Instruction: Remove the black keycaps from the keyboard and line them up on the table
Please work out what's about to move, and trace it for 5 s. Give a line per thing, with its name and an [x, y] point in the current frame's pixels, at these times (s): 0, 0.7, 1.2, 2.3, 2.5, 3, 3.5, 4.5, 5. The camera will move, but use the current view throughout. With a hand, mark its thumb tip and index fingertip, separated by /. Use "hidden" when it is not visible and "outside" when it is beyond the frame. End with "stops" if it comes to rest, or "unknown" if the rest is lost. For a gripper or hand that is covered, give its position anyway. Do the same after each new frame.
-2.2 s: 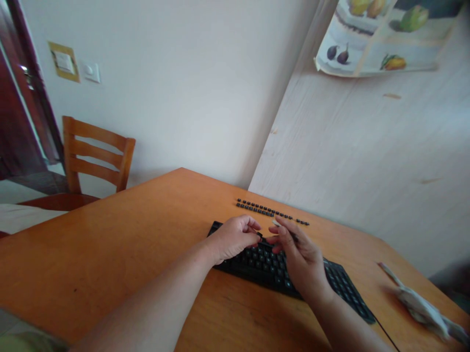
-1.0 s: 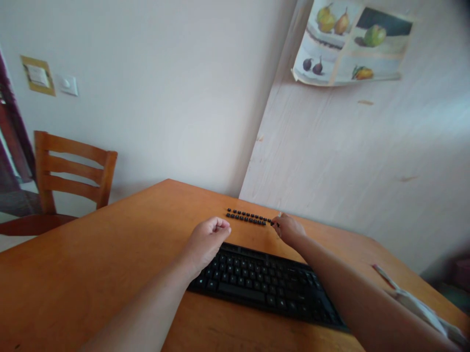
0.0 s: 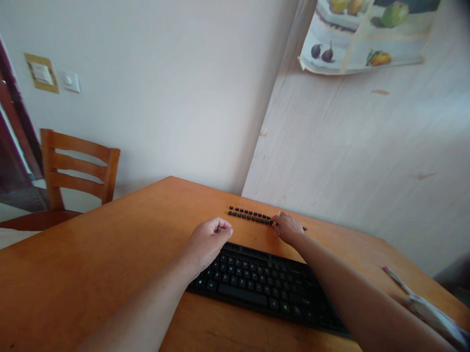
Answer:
wire keycap puller with black handle: [279, 224] [286, 220] [289, 250] [289, 253] [296, 252] [289, 258] [274, 273] [364, 272] [372, 286]
black keycap: hidden hidden hidden [270, 264] [273, 260] [260, 261] [258, 257] [342, 259] [350, 272]
left hand: [233, 231]/[232, 231] [233, 231]/[232, 232] [235, 235]/[235, 235] [243, 250]/[242, 245] [242, 251]/[242, 248] [263, 270]/[266, 263] [257, 263]/[259, 257] [228, 227]/[222, 230] [237, 225]/[226, 233]
right hand: [275, 225]/[272, 222] [278, 218]/[276, 220] [276, 250]/[282, 257] [277, 250]/[280, 262] [283, 247]/[286, 257] [276, 251]/[278, 263] [265, 268]/[258, 254] [344, 263]/[339, 259] [355, 278]/[346, 274]

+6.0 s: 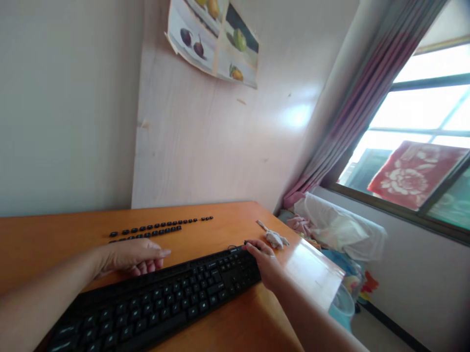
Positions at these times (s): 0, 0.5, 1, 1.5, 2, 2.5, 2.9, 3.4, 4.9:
wire keycap puller with black handle: [256, 246] [260, 246] [208, 227] [197, 228] [196, 228] [194, 228] [194, 228] [199, 222] [200, 262]
black keycap: [246, 242] [248, 242] [197, 229] [186, 229] [185, 229] [182, 228] [181, 229] [177, 230] [177, 230]
left hand: [168, 253]/[158, 270] [170, 260]/[159, 275] [168, 264]/[157, 272] [168, 263]/[158, 271] [168, 262]/[157, 271] [168, 263]/[157, 272] stops
right hand: [248, 246]/[245, 247] [249, 245]/[248, 244] [201, 231]/[200, 229] [192, 230]/[190, 227] [191, 230]/[189, 226] [188, 229]/[187, 227] [188, 229]/[187, 226] [190, 224]/[190, 223] [188, 265]/[195, 273]

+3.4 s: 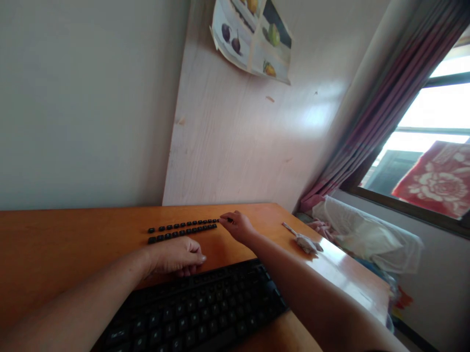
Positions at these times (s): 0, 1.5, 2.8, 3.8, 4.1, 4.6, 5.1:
wire keycap puller with black handle: [230, 220] [243, 262] [251, 253] [247, 260] [248, 259] [250, 255] [259, 248]
black keycap: hidden hidden [235, 278] [235, 278] [235, 278] [235, 278] [238, 262]
left hand: [211, 261]/[198, 268] [212, 264]/[200, 271] [211, 270]/[200, 278] [207, 271]/[199, 278] [206, 272]/[198, 279] [206, 275]/[199, 279] [221, 270]/[219, 264]
right hand: [222, 221]/[221, 220] [231, 264]/[238, 274] [240, 254]/[246, 264] [233, 263]/[240, 269] [236, 260]/[242, 269] [238, 256]/[245, 262] [244, 244]/[252, 254]

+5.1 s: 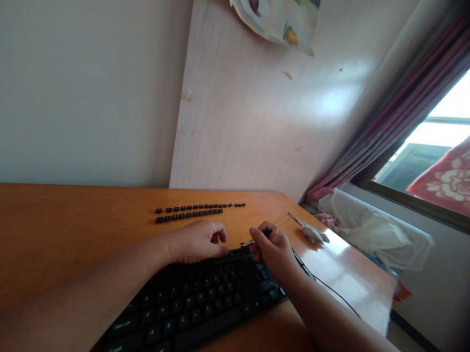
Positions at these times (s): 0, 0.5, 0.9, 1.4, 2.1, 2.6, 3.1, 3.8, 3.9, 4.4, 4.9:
wire keycap puller with black handle: [266, 234] [258, 243] [252, 252] [246, 253] [236, 209] [233, 210] [234, 211] [239, 208] [244, 206] [271, 241] [267, 247]
black keycap: [245, 246] [236, 250] [230, 248] [232, 246] [229, 210] [225, 210] stops
left hand: [227, 253]/[224, 247] [232, 256]/[233, 251] [228, 251]/[230, 245] [230, 249]/[229, 243] [215, 247]/[214, 248] [214, 249]/[214, 249] [214, 249]/[214, 249] [214, 250]/[214, 250] [213, 250]/[213, 250] [216, 254]/[213, 256] [215, 255]/[213, 256]
right hand: [251, 229]/[258, 239] [241, 240]/[243, 249] [243, 244]/[235, 235] [235, 252]/[232, 246] [232, 211]/[230, 208] [229, 212]/[227, 209] [229, 212]/[227, 208] [231, 208]/[230, 206] [235, 205]/[232, 205] [257, 241]/[262, 247] [250, 245]/[257, 257]

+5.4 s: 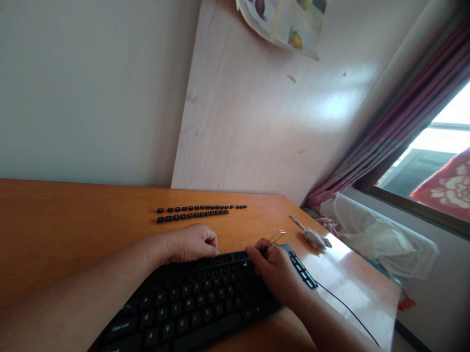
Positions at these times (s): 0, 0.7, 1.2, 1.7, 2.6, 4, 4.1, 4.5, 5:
wire keycap puller with black handle: [264, 251] [277, 242] [272, 248] [274, 253] [256, 264] [239, 211] stops
black keycap: [247, 265] [256, 255] [245, 256] [238, 256] [238, 255] [235, 211] stops
left hand: [216, 257]/[213, 258] [214, 258]/[213, 259] [244, 266]/[243, 257] [231, 263]/[237, 256] [233, 263]/[238, 252] [214, 240]/[211, 241] stops
right hand: [249, 250]/[255, 262] [264, 238]/[269, 252] [258, 242]/[260, 256] [258, 247]/[253, 239] [245, 265]/[241, 261] [235, 212]/[233, 209] stops

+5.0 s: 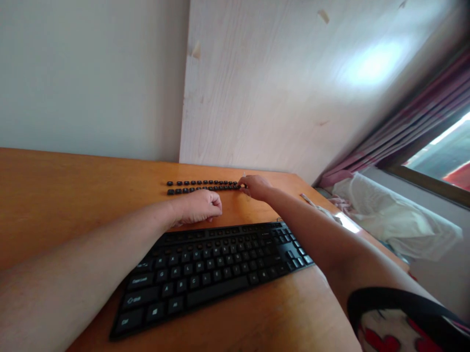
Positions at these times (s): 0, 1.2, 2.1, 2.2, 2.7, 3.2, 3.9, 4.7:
wire keycap puller with black handle: [245, 187] [247, 187] [293, 210] [296, 209] [294, 220] [287, 223] [283, 223] [281, 229]
right hand: [243, 190]/[240, 186] [243, 190]/[241, 185] [284, 211]/[287, 211] [286, 210]/[287, 210] [281, 225]/[280, 222] [275, 227]/[275, 230] [273, 227]/[273, 232] [271, 235]/[270, 236]

